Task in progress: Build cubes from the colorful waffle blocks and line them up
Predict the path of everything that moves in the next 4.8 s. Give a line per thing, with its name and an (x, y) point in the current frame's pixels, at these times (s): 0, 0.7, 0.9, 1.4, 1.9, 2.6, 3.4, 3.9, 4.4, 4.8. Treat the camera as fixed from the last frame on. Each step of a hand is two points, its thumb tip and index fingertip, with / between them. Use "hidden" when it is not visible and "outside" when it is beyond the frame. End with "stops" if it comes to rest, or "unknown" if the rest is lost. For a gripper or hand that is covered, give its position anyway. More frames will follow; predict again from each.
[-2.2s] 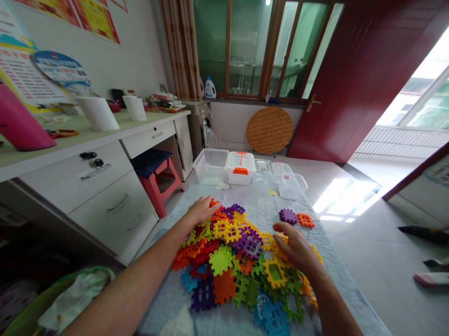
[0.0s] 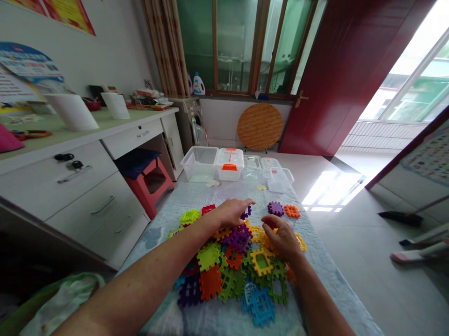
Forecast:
orange waffle block: hidden (214, 218) (207, 217) (203, 231) (200, 234) (222, 232) (224, 233) (224, 233) (224, 233) (226, 228)
left hand: (241, 222)/(256, 204) (216, 221)/(224, 212) (204, 219)/(210, 211) (206, 222)/(210, 223) (197, 249)/(209, 225) (224, 240)/(227, 214) (175, 249)/(181, 248) (210, 222)/(214, 221) (209, 243)/(215, 217) (206, 236)/(216, 215)
right hand: (265, 225)/(261, 222) (259, 232)/(254, 232) (259, 232)/(254, 234) (261, 232)/(257, 231) (261, 232)/(258, 231) (261, 232)/(258, 232) (261, 233)/(258, 232) (261, 233)/(258, 232) (246, 237)/(242, 224) (230, 236)/(226, 233)

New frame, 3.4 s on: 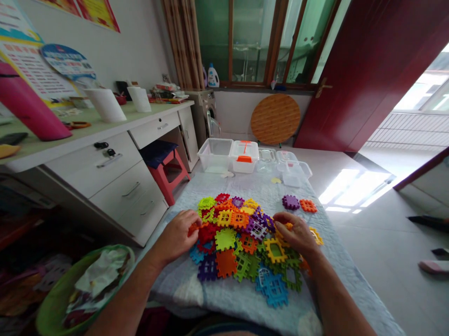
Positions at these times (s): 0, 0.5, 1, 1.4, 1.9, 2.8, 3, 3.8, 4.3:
orange waffle block: (239, 220) (239, 220) (239, 220) (241, 216) (257, 221) (257, 216) (245, 216) (243, 218) (311, 191)
left hand: (195, 230)/(200, 229) (227, 208)/(230, 208) (225, 227)/(230, 205) (222, 221)/(231, 203) (224, 217)/(232, 199) (218, 200)/(216, 192) (199, 196)/(198, 195) (200, 201)/(199, 199) (201, 202)/(199, 200)
right hand: (275, 223)/(272, 222) (275, 223)/(272, 222) (262, 225)/(257, 213) (246, 223)/(242, 220) (261, 214)/(257, 212) (259, 224)/(255, 207) (249, 224)/(243, 210) (242, 226)/(238, 212) (307, 197)/(307, 185)

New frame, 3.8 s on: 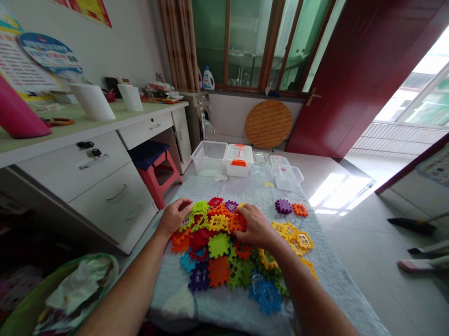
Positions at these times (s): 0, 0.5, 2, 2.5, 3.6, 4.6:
orange waffle block: (238, 223) (303, 196) (300, 207) stops
lime green waffle block: (200, 208) (200, 208) (200, 208) (200, 205) (186, 202) (192, 202)
left hand: (193, 206)/(192, 204) (194, 206)/(193, 204) (195, 209)/(193, 206) (194, 213)/(197, 203) (185, 199)/(184, 196) (192, 220)/(201, 202)
right hand: (237, 232)/(233, 217) (300, 202)/(300, 190) (300, 213)/(298, 203) (297, 222)/(294, 218) stops

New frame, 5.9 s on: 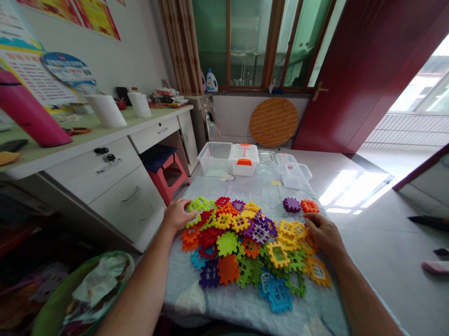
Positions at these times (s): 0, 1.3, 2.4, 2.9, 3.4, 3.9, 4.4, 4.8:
lime green waffle block: (196, 205) (199, 193) stops
red waffle block: (222, 202) (222, 202) (222, 202) (222, 202) (222, 202) (224, 201) (218, 200) (224, 216)
left hand: (196, 211)/(192, 202) (195, 201)/(199, 190) (191, 199)/(200, 192) (191, 200)/(204, 188) (195, 199)/(207, 189) (217, 207)/(231, 201) (214, 202)/(222, 204) (218, 227)/(224, 218)

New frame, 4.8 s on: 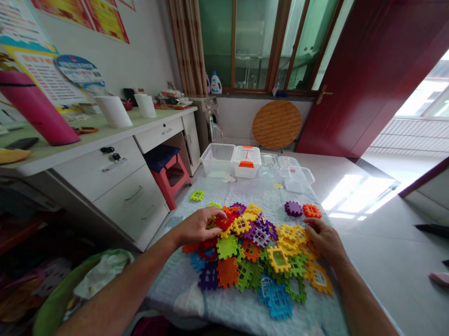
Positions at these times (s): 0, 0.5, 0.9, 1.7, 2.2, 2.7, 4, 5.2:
red waffle block: (225, 218) (228, 215) (228, 215) (228, 215) (228, 215) (230, 210) (224, 191) (216, 196)
left hand: (219, 229)/(225, 220) (196, 232)/(211, 213) (206, 225)/(211, 207) (225, 207)/(229, 204) (231, 207)/(235, 203) (229, 215)/(233, 209) (225, 201)/(230, 187) (211, 204)/(222, 190)

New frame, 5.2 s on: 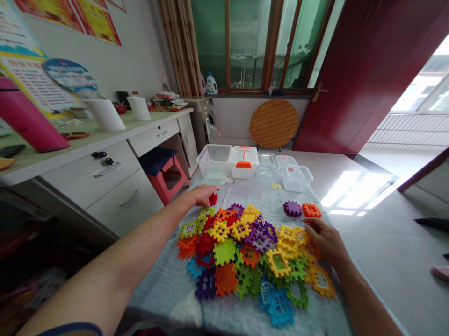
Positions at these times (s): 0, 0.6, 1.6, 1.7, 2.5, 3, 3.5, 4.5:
purple waffle block: (268, 230) (268, 230) (268, 230) (268, 230) (268, 230) (268, 230) (268, 230) (278, 224)
left hand: (208, 207)/(219, 191) (204, 206)/(211, 206) (236, 212)/(241, 202) (236, 214)/(243, 207) (233, 229)/(240, 233) (232, 216)/(238, 217) (216, 242)/(218, 224) (192, 219)/(193, 220)
right hand: (306, 226)/(303, 223) (305, 226)/(302, 223) (306, 226)/(302, 223) (306, 226)/(302, 223) (305, 226)/(301, 224) (306, 225)/(302, 222) (292, 230)/(287, 222) (282, 229)/(279, 211)

